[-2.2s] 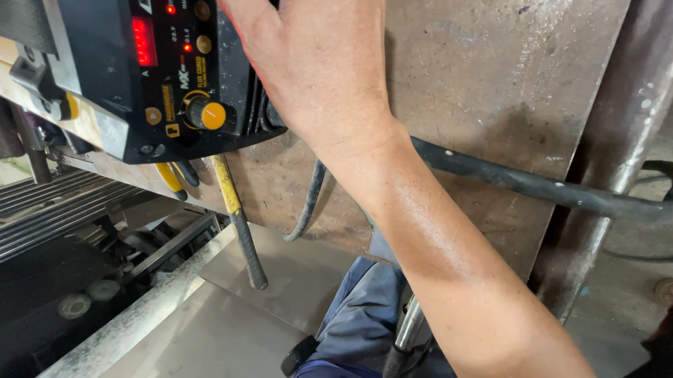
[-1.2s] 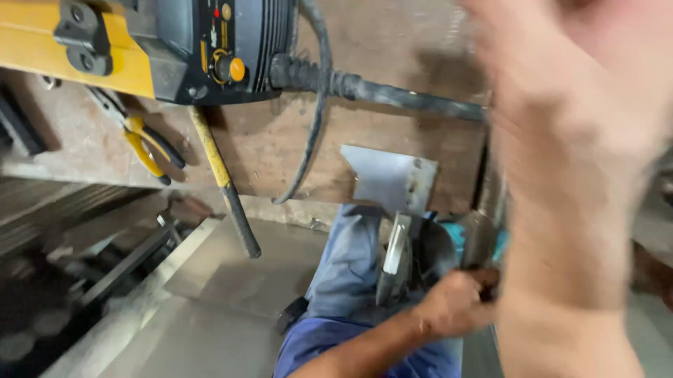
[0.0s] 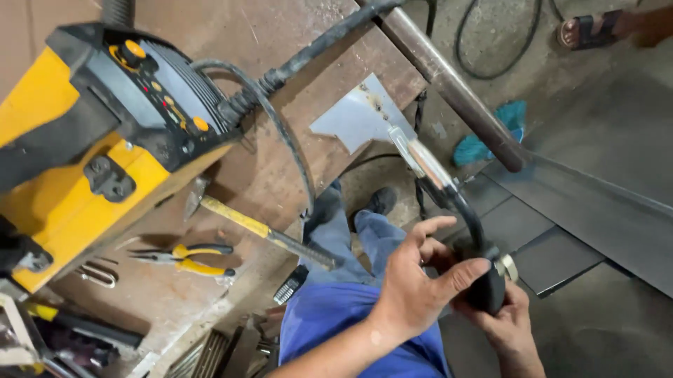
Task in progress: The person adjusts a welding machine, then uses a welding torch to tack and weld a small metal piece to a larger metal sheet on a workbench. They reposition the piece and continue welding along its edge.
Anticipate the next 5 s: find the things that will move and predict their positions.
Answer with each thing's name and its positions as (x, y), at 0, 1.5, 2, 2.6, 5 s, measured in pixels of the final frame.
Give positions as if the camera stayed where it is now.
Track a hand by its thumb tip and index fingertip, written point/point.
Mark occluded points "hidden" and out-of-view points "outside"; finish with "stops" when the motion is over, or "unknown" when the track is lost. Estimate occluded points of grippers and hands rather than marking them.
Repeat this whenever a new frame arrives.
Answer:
black welding torch: (475, 257) (395, 207) (401, 205) (408, 210) (465, 214)
left hand: (479, 267)/(454, 230) (388, 198)/(389, 191) (394, 195)/(396, 188) (400, 197)/(398, 187) (41, 134)/(42, 145)
right hand: (467, 310)/(468, 286) (375, 233)/(379, 230) (383, 234)/(393, 230) (394, 242)/(400, 226) (454, 256)/(448, 225)

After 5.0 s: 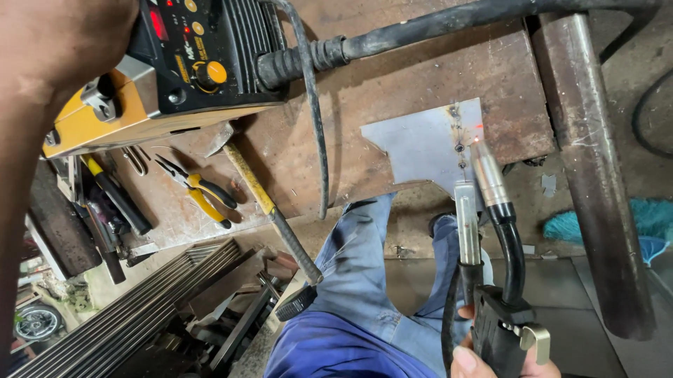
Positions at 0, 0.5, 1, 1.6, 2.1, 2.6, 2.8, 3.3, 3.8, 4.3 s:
black welding torch: (505, 315) (496, 317) (487, 320) (429, 312) (420, 278) (423, 276) (424, 276) (424, 277) (423, 289) (450, 322)

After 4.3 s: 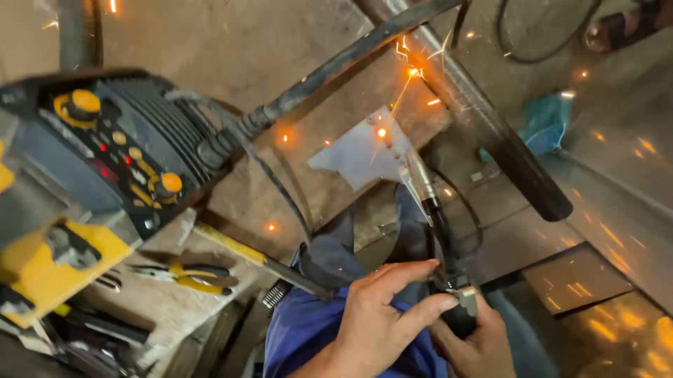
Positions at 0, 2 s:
left hand: (449, 303)/(432, 264) (183, 214)/(109, 207)
right hand: (431, 316)/(437, 296) (437, 331)/(439, 293)

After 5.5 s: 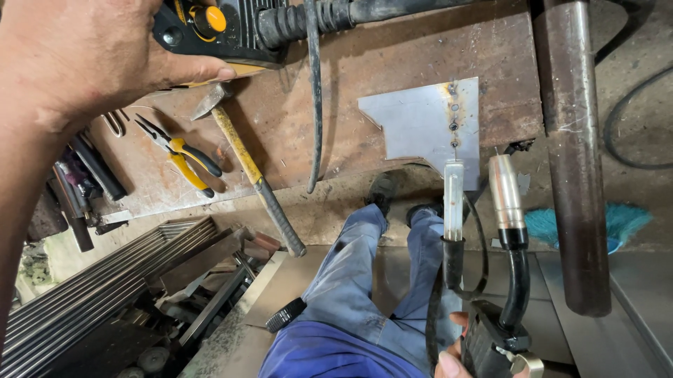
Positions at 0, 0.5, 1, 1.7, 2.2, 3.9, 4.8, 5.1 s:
black welding torch: (503, 325) (504, 326) (497, 343) (350, 269) (370, 374) outside (594, 321) (650, 329)
metal ground clamp: (453, 210) (453, 210) (453, 210) hidden hidden (475, 325) (450, 134) (458, 145)
small notched metal plate: (426, 123) (426, 123) (426, 123) hidden hidden (561, 343) (502, 127) (515, 143)
right hand: (454, 347)/(471, 311) (473, 336)/(474, 309) (447, 363)/(453, 323) (331, 290)/(318, 272) outside/(340, 342) outside (587, 342)/(543, 300) (633, 351)/(590, 311)

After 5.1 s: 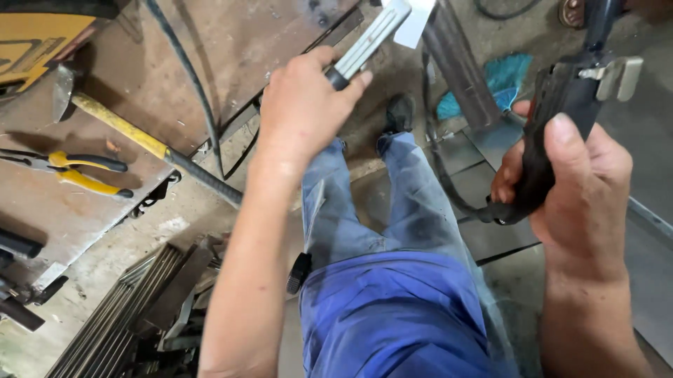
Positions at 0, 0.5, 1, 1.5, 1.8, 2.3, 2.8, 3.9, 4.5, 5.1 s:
black welding torch: (568, 105) (587, 128) (554, 131) outside outside outside outside stops
metal ground clamp: (368, 44) (314, 64) (294, 87) (288, 105) (324, 100) (371, 69) outside (273, 184) (329, 235) (399, 285)
small notched metal plate: (415, 19) (324, 0) (299, 0) outside outside outside hidden hidden hidden hidden
left hand: (368, 80)/(344, 69) (306, 79)/(340, 86) (285, 102)/(328, 100) (273, 128)/(307, 66) (374, 138)/(315, 93) (368, 163)/(330, 121) (294, 229)/(281, 216) (197, 364)/(119, 334) (187, 310)/(179, 310) (226, 223)/(229, 208)
right hand: (562, 122)/(523, 117) (581, 146)/(543, 140) (553, 146)/(517, 132) outside outside (344, 118)/(363, 85) outside (252, 213)/(279, 149) (299, 247)/(343, 227) (371, 289)/(393, 257)

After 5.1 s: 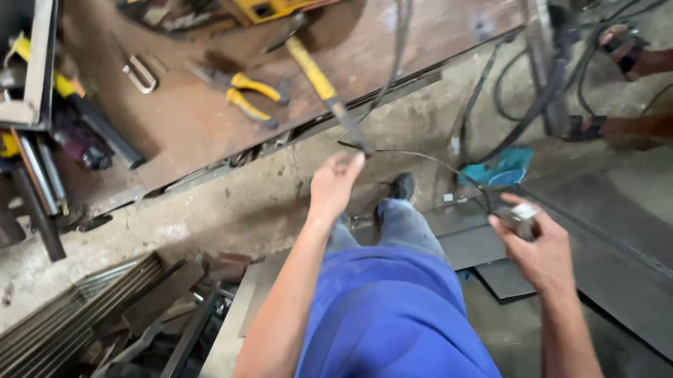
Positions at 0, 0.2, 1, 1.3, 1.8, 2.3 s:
metal ground clamp: (517, 218) (578, 219) (448, 11) (443, 2) outside (539, 51)
yellow and black welding machine: (237, 11) (237, 11) outside outside outside outside
left hand: (359, 160)/(351, 158) (367, 126)/(359, 132) outside outside outside outside/(335, 16)
right hand: (493, 220)/(509, 199) (543, 229)/(541, 207) (426, 12)/(411, 17) (421, 1)/(406, 9) outside (506, 60)/(490, 59)

